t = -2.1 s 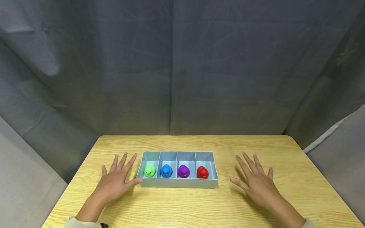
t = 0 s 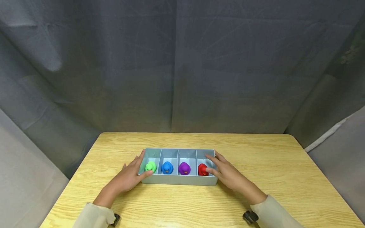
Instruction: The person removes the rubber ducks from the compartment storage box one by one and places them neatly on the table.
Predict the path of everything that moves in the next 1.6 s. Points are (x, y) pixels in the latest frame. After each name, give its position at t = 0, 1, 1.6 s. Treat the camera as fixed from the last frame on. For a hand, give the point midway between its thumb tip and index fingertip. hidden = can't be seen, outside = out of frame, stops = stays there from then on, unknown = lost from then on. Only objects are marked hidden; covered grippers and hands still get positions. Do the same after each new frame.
right hand: (211, 160) (208, 168) (208, 168)

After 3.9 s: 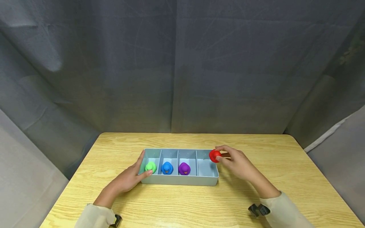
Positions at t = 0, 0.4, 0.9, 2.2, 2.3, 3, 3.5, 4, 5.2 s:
red rubber duck: (215, 156) (219, 156) (224, 159) (229, 168) stops
right hand: (220, 154) (224, 154) (228, 156) (232, 164) (232, 165) (233, 163) (231, 160) (228, 158) (215, 156)

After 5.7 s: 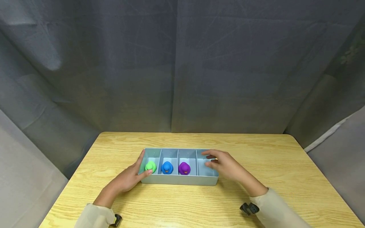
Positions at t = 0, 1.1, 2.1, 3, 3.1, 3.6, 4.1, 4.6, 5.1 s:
purple rubber duck: (184, 168) (184, 168) (184, 169) (184, 169) (184, 169) (185, 168) (185, 164) (189, 159) (193, 157)
right hand: (208, 157) (193, 161) (191, 167) (190, 166) (191, 165) (191, 163) (192, 161) (195, 158) (199, 155)

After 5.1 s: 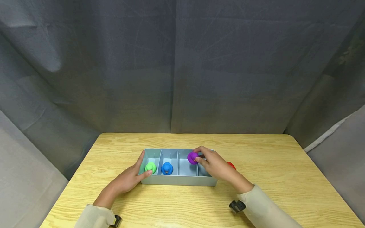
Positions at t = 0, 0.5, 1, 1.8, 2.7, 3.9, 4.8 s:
purple rubber duck: (193, 158) (197, 158) (203, 158) (209, 158) (219, 159) (238, 163) (242, 168)
right hand: (199, 155) (203, 155) (207, 155) (213, 154) (224, 155) (242, 159) (247, 164)

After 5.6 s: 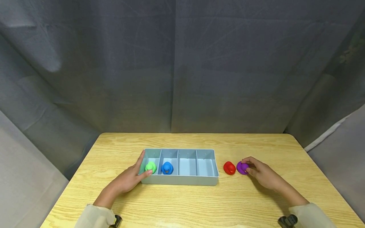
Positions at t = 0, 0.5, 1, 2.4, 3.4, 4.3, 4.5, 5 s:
right hand: (247, 165) (247, 161) (245, 156) (222, 155) (205, 157) (191, 159) (187, 160) (179, 160)

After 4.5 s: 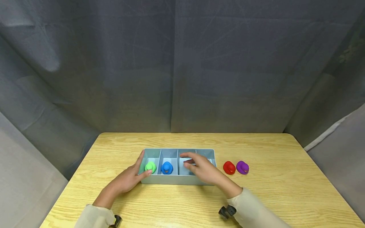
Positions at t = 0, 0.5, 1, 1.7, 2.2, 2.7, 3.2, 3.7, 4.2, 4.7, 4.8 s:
blue rubber duck: (167, 168) (167, 168) (167, 168) (167, 168) (167, 169) (167, 168) (167, 167) (167, 164) (166, 162) stops
right hand: (187, 159) (179, 160) (174, 161) (170, 165) (171, 167) (172, 164) (172, 162) (173, 159) (173, 158) stops

